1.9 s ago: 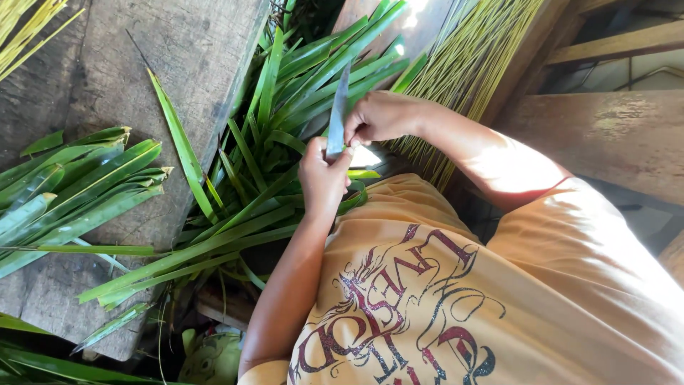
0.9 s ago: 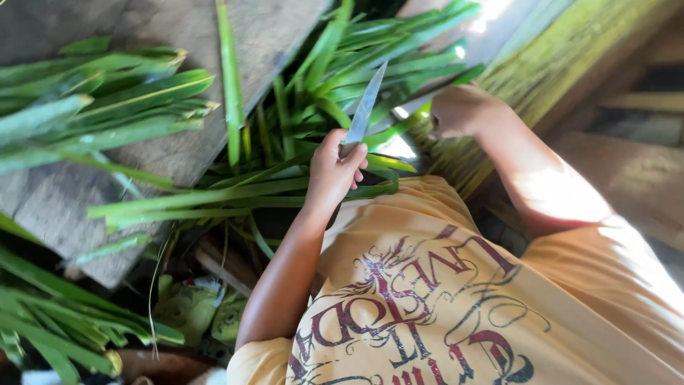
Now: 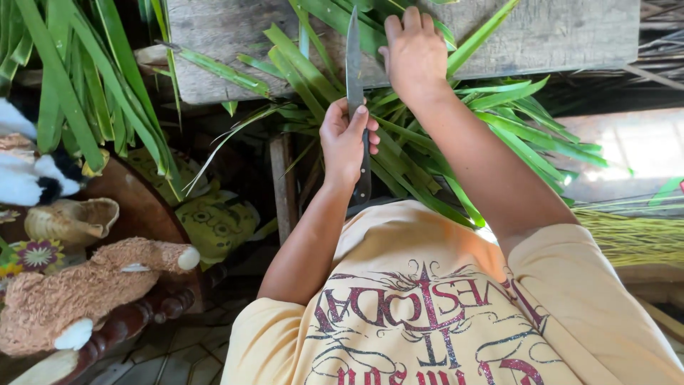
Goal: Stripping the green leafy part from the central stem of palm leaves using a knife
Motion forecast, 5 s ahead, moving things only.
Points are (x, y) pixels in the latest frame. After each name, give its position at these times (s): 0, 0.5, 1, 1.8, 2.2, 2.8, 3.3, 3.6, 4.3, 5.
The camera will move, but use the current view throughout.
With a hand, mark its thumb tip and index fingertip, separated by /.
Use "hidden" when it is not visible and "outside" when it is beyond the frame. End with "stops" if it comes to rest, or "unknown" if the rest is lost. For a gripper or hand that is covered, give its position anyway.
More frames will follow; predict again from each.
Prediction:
black-handled knife: (356, 105) (366, 104) (394, 112) (396, 113) (367, 90) (379, 97) (347, 79) (376, 79) (355, 71) (335, 67)
green palm leaf with a pale spot: (347, 21) (340, 33) (340, 45) (340, 39) (338, 45) (339, 43) (321, 54) (339, 45) (320, 56) (312, 61)
left hand: (363, 110)/(362, 103) (370, 110)/(368, 93) (392, 119)/(389, 92) (392, 123)/(389, 94) (368, 102)/(360, 78) (379, 107)/(371, 80) (352, 90)/(337, 66) (379, 101)/(365, 72) (359, 93)/(346, 68) (348, 93)/(328, 64)
right hand: (388, 50)/(396, 29) (407, 78)/(404, 67) (407, 103)/(405, 109) (412, 102)/(405, 117) (406, 109)/(400, 128) (396, 96)/(390, 87) (415, 120)/(400, 111) (395, 89)/(388, 87) (403, 89)/(393, 88) (405, 95)/(406, 100)

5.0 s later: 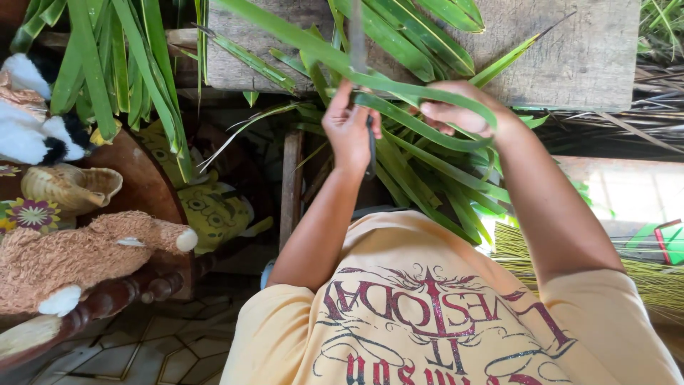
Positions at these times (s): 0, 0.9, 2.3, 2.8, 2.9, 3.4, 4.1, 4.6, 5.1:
black-handled knife: (360, 75) (384, 87) (380, 90) (338, 90) (312, 96) (342, 80) (409, 96) (417, 118) (410, 110)
green palm leaf with a pale spot: (342, 66) (367, 72) (383, 89) (391, 61) (399, 56) (368, 86) (371, 68) (386, 62) (379, 57)
left hand: (369, 102)/(354, 71) (389, 103)/(381, 79) (382, 103)/(374, 75) (346, 99)/(302, 81) (320, 102)/(275, 89) (346, 83)/(328, 49) (406, 112)/(408, 97) (417, 122)/(412, 86) (409, 113)/(404, 88)
right hand: (422, 110)/(422, 115) (405, 98)/(395, 96) (399, 88)/(403, 84) (395, 91)/(399, 96) (403, 87)/(409, 91) (422, 119)/(414, 121) (424, 115)/(423, 120) (426, 104)/(433, 111) (417, 104)/(423, 122)

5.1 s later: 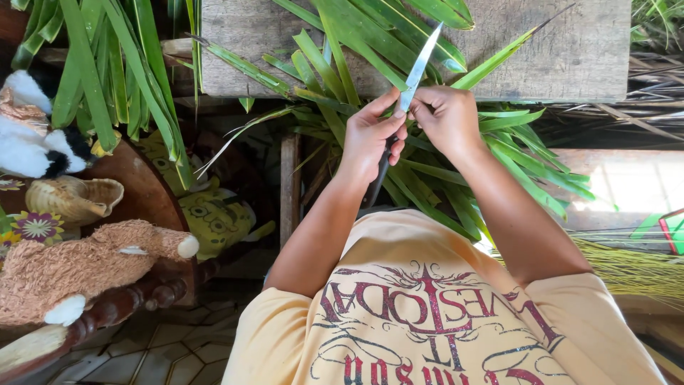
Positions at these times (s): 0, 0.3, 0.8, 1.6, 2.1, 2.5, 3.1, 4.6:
black-handled knife: (402, 110) (366, 92) (379, 95) (334, 82) (346, 86) (358, 86) (321, 88) (384, 103)
green palm leaf with a pale spot: (369, 59) (356, 67) (365, 67) (349, 79) (350, 73) (355, 65) (384, 61) (365, 70)
left hand: (401, 114)/(395, 88) (365, 90)/(358, 71) (384, 104)/(373, 78) (337, 84)/(321, 61) (350, 86)/(331, 61) (364, 92)/(348, 61) (321, 84)/(283, 49) (386, 111)/(376, 76)
right hand: (409, 104)/(414, 122) (411, 112)/(411, 126) (407, 114)/(400, 109) (411, 116)/(402, 103) (397, 102)/(383, 89) (383, 96)/(368, 91) (424, 97)/(417, 91) (418, 116)/(413, 110)

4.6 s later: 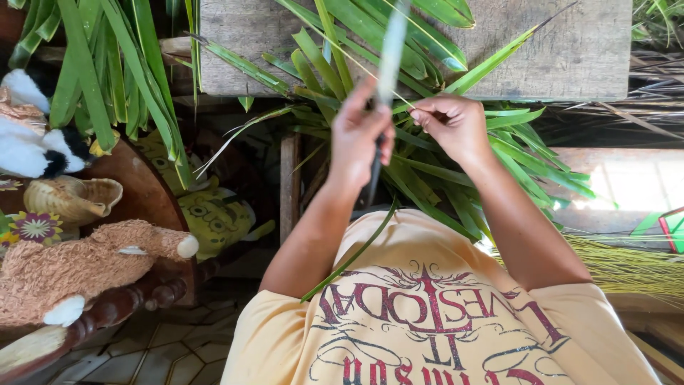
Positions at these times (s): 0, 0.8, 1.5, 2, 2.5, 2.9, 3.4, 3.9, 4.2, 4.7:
black-handled knife: (383, 102) (324, 86) (339, 89) (393, 107) (408, 126) (366, 95) (378, 94) (342, 81) (350, 82) (400, 99)
green palm leaf with a pale spot: (363, 70) (342, 87) (363, 90) (369, 76) (379, 93) (367, 83) (370, 77) (365, 83) (482, 69) (453, 101)
left hand: (385, 109)/(375, 75) (327, 86)/(319, 67) (341, 86)/(317, 56) (395, 115)/(392, 88) (409, 126)/(408, 106) (367, 98)/(363, 81) (379, 102)/(372, 81) (346, 78)/(328, 55) (357, 84)/(345, 53) (403, 109)/(397, 73)
right hand: (418, 115)/(412, 109) (416, 138)/(412, 126) (431, 130)/(424, 113) (429, 124)/(424, 136) (414, 121)/(419, 139) (423, 125)/(419, 138) (414, 113)/(406, 117) (422, 117)/(418, 113) (472, 74)/(472, 70) (457, 100)/(441, 104)

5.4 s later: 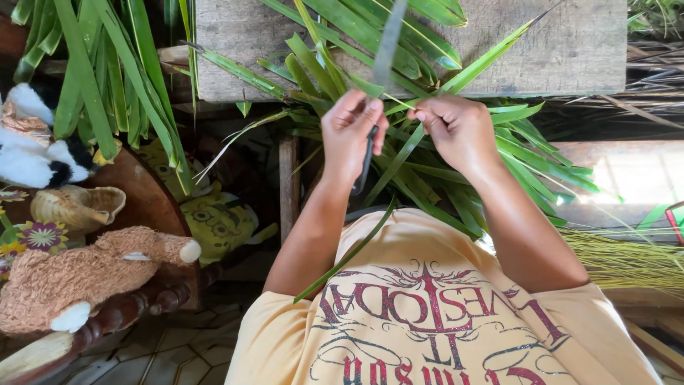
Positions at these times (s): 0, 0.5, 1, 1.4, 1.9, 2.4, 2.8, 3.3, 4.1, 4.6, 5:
black-handled knife: (375, 94) (364, 90) (356, 87) (403, 116) (371, 96) (435, 109) (490, 188) (502, 200) (427, 124) (351, 127) (359, 120)
green palm leaf with a pale spot: (411, 108) (416, 117) (429, 112) (434, 102) (438, 115) (494, 159) (529, 217) (562, 229) hidden hidden hidden
narrow dark green leaf strip: (351, 255) (351, 255) (351, 255) (351, 255) (351, 255) (351, 255) (351, 255) (351, 255) (327, 267) hidden hidden
pile of green leaf strips: (433, 171) (433, 171) (433, 171) (433, 171) (433, 171) (433, 171) (433, 171) (433, 171) (433, 171) (415, 139) (425, 129)
pointed light green leaf strip: (484, 61) (484, 61) (484, 61) (484, 61) (484, 61) (484, 61) (484, 61) (484, 61) (484, 61) (442, 104) hidden
left hand: (376, 103)/(378, 86) (369, 97)/(337, 55) (361, 96)/(347, 61) (404, 118)/(394, 87) (375, 98)/(354, 71) (436, 119)/(433, 86) (483, 199)/(490, 186) (499, 214)/(502, 206) (429, 142)/(428, 119) (345, 142)/(337, 135) (360, 136)/(354, 122)
right hand: (420, 111)/(414, 117) (423, 127)/(414, 121) (444, 120)/(435, 115) (440, 107)/(432, 105) (452, 118)/(442, 117) (505, 162)/(497, 165) (535, 219)/(530, 217) (573, 245)/(553, 225) (362, 236)/(353, 226) (421, 123)/(418, 112) (399, 151)/(395, 136)

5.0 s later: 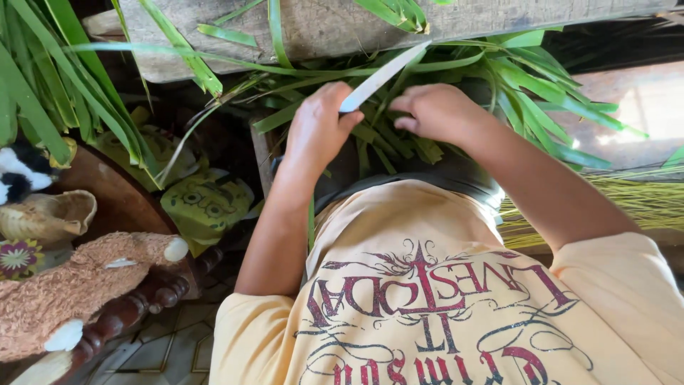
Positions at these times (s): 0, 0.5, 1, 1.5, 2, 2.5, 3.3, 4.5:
black-handled knife: (353, 102) (301, 122) (303, 98) (340, 92) (356, 78) (371, 77) (329, 66) (308, 58)
broad green palm leaf: (385, 11) (385, 11) outside (298, 11) outside (304, 15) (288, 29) (291, 48)
pile of green leaf strips: (427, 102) (401, 121) stops
left hand: (356, 119)/(347, 106) (309, 142)/(299, 138) (308, 105)/(309, 112) (339, 93)/(339, 72) (356, 79)/(356, 53) (367, 84)/(362, 51) (329, 74)/(317, 47) (310, 68)/(292, 48)
right hand: (402, 125)/(397, 108) (389, 37)/(387, 28) (358, 30)/(359, 14) (391, 47)/(390, 40) (413, 3)/outside (393, 54)/(392, 70) (390, 99)/(386, 110) (419, 81)/(410, 79)

